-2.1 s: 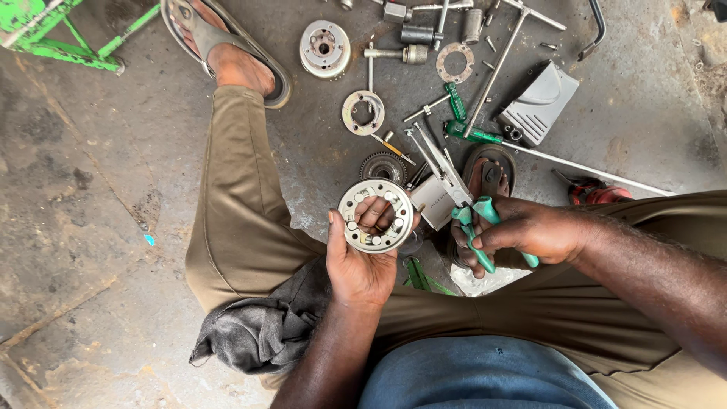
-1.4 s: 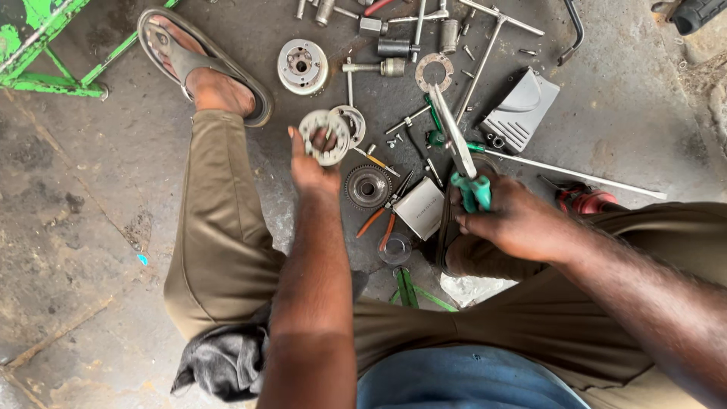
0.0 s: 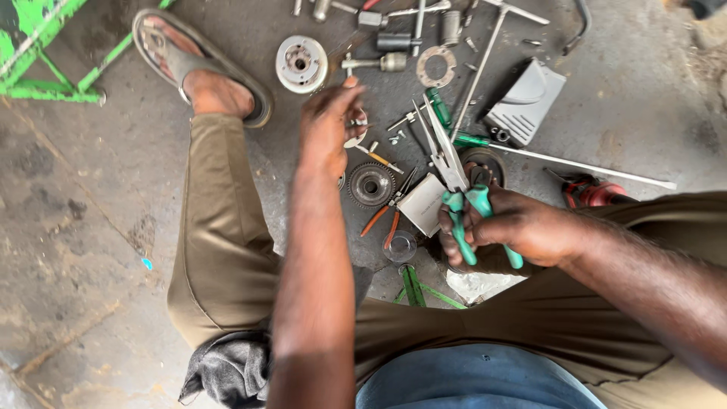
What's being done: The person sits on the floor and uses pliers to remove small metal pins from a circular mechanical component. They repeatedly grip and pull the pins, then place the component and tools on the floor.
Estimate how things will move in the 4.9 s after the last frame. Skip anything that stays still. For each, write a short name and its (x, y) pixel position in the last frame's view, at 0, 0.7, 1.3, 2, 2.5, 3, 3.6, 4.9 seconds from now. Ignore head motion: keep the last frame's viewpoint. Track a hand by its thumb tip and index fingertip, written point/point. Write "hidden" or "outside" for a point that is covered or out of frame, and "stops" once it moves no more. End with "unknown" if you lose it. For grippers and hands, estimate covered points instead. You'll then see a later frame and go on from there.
green-handled long-nose pliers: (458, 185) (446, 242) (433, 258) (440, 269) (438, 271) (434, 282) (453, 305) (448, 256)
left hand: (352, 86)/(358, 93) (428, 244)/(434, 219) (319, 229)/(348, 212) (415, 270)/(414, 246) (417, 275)/(414, 251) (417, 286)/(418, 254) outside/(506, 353) (426, 289)/(432, 232)
right hand: (470, 244)/(447, 239) (484, 303)/(462, 297) (471, 314)/(437, 299) (479, 324)/(447, 314) (472, 327)/(443, 318) (453, 340)/(434, 329) (463, 390)/(436, 324) (453, 311)/(458, 317)

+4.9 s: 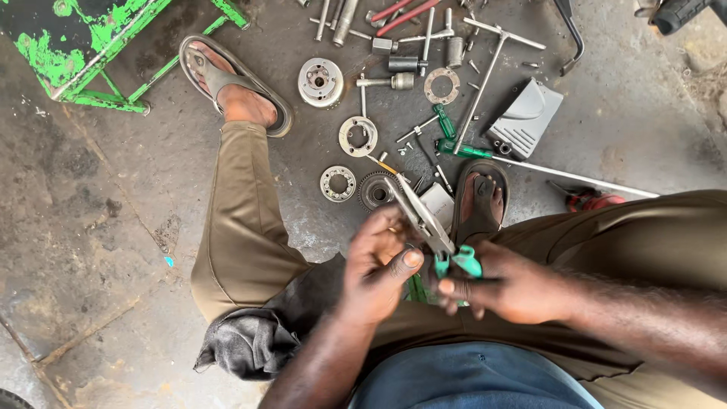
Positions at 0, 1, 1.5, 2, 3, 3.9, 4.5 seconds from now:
green-handled long-nose pliers: (440, 242) (426, 277) (423, 296) (413, 262) (431, 241) stops
small metal pin: hidden (399, 273) (396, 290) (377, 269) (343, 229) (345, 229) (349, 228)
left hand: (413, 258)/(421, 213) (399, 299)/(402, 267) (401, 317)/(403, 285) (350, 237)/(352, 220) (345, 246)/(331, 231) (345, 245)/(335, 231) (354, 247)/(340, 232)
right hand: (442, 290)/(449, 300) (449, 298)/(445, 263) (440, 304)/(431, 280) (424, 295)/(428, 290) (430, 274)/(433, 274) (433, 273)/(439, 281) (431, 273)/(442, 284)

